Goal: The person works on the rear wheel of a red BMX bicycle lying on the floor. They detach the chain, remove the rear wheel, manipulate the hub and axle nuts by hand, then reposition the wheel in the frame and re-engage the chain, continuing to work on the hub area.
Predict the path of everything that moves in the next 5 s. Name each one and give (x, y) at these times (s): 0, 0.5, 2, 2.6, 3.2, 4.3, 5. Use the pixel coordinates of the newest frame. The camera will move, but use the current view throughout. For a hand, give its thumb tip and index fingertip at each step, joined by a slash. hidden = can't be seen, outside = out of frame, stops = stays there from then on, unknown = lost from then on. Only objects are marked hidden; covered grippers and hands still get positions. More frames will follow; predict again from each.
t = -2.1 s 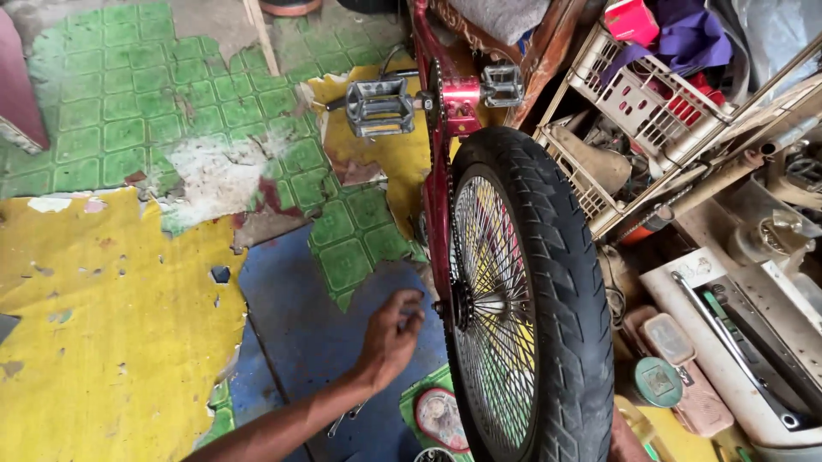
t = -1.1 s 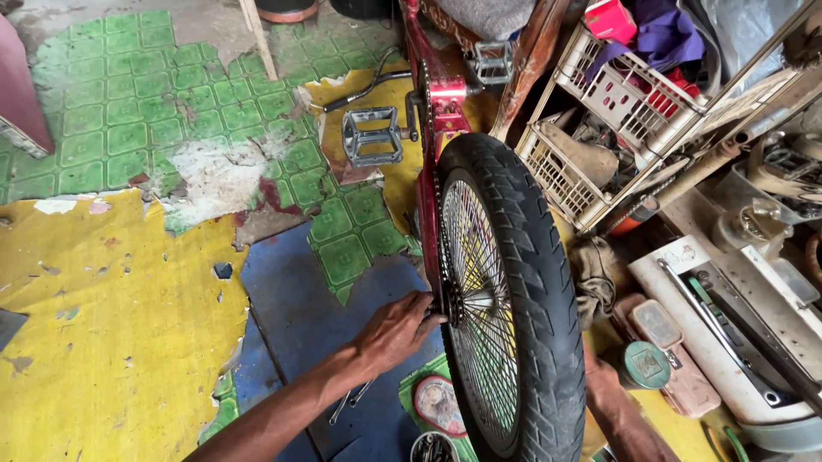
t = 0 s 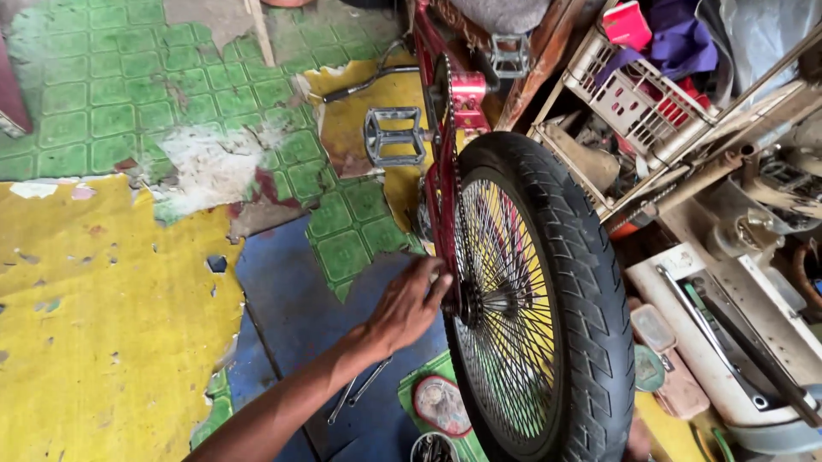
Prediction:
rear bicycle wheel with black tire: (537, 302) (535, 306) (522, 295) (525, 294) (520, 293) stops
left hand: (448, 276)/(442, 265) (456, 320)/(449, 299) (466, 294)/(466, 297) (474, 292)/(462, 283) (472, 327)/(456, 310) (468, 338)/(454, 319) (454, 325)/(432, 299)
right hand: (579, 413)/(595, 380) outside/(576, 413) (532, 388)/(558, 338) (537, 360)/(552, 327) (536, 333)/(550, 308) (539, 329)/(549, 300) (537, 317)/(548, 299)

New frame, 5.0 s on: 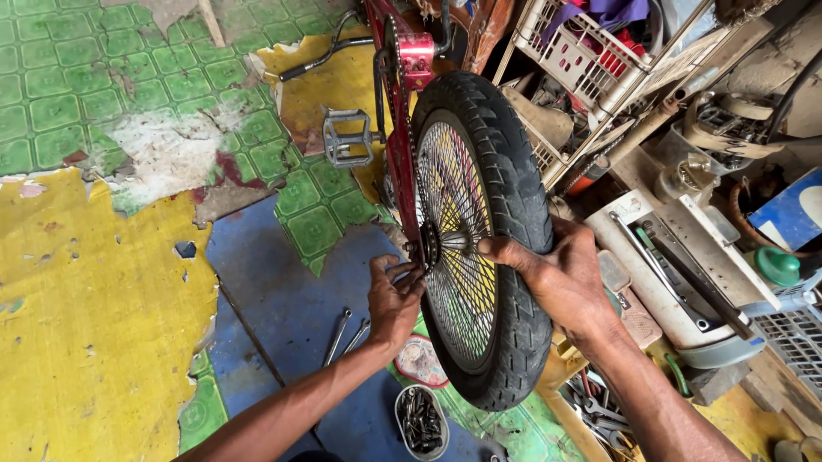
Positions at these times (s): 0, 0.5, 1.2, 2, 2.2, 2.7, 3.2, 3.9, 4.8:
left hand: (424, 282)/(401, 260) (413, 280)/(398, 248) (425, 266)/(409, 231) (407, 270)/(410, 241) (425, 279)/(417, 259) (422, 278)/(418, 273) (417, 277)/(417, 267) (410, 276)/(404, 259) (421, 273)/(417, 266)
right hand: (488, 251)/(500, 237) (489, 274)/(507, 254) (507, 260)/(516, 227) unknown

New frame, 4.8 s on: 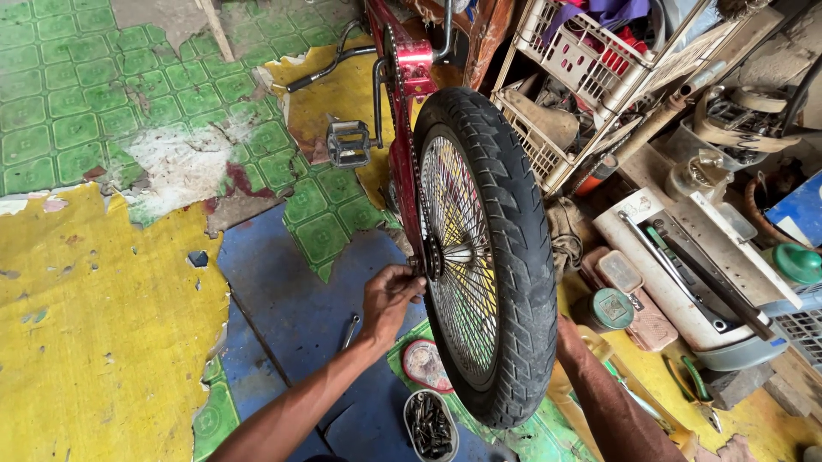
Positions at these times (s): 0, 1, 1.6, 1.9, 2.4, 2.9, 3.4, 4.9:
left hand: (425, 278)/(421, 271) (414, 273)/(421, 272) (415, 271)/(425, 282) (413, 274)/(418, 272) (416, 274)/(423, 285) (419, 279)/(430, 285) (425, 287)/(422, 275) (403, 287)/(400, 276)

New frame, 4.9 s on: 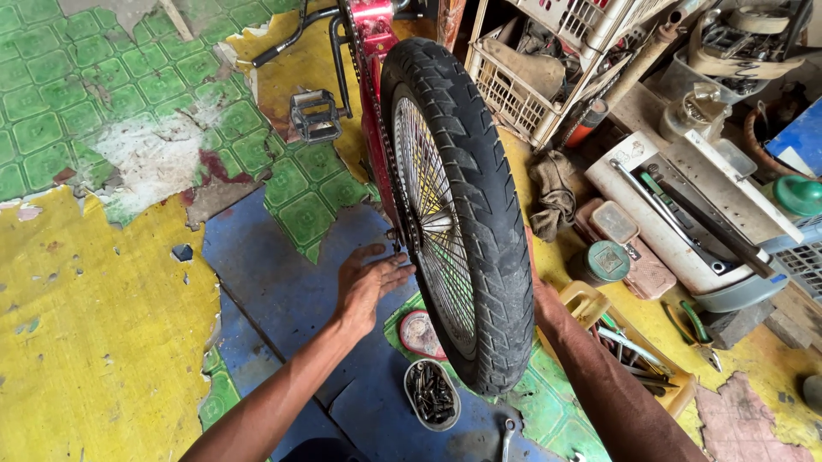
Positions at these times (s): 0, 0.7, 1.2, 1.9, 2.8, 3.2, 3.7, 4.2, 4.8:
left hand: (389, 262)/(385, 250) (392, 250)/(397, 245) (396, 251)/(401, 255) (397, 252)/(401, 259) (408, 258)/(402, 242) (418, 259)/(404, 249) (406, 259)/(403, 244) (407, 260)/(402, 249) (396, 249)/(403, 251)

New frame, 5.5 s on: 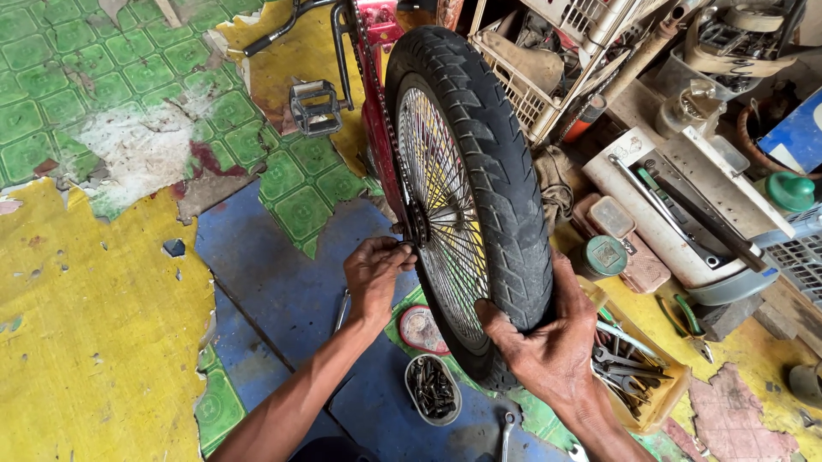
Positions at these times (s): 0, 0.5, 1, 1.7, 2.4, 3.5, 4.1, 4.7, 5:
left hand: (405, 248)/(399, 244) (413, 248)/(407, 243) (414, 247)/(409, 240) (409, 242)/(403, 235) (405, 242)/(396, 223) (401, 234)/(398, 222) stops
right hand: (484, 308)/(516, 248) (484, 306)/(516, 248) (479, 303)/(517, 244) (497, 305)/(525, 245) (528, 402)/(529, 335) (423, 248)/(413, 247) (417, 248)/(404, 251) stops

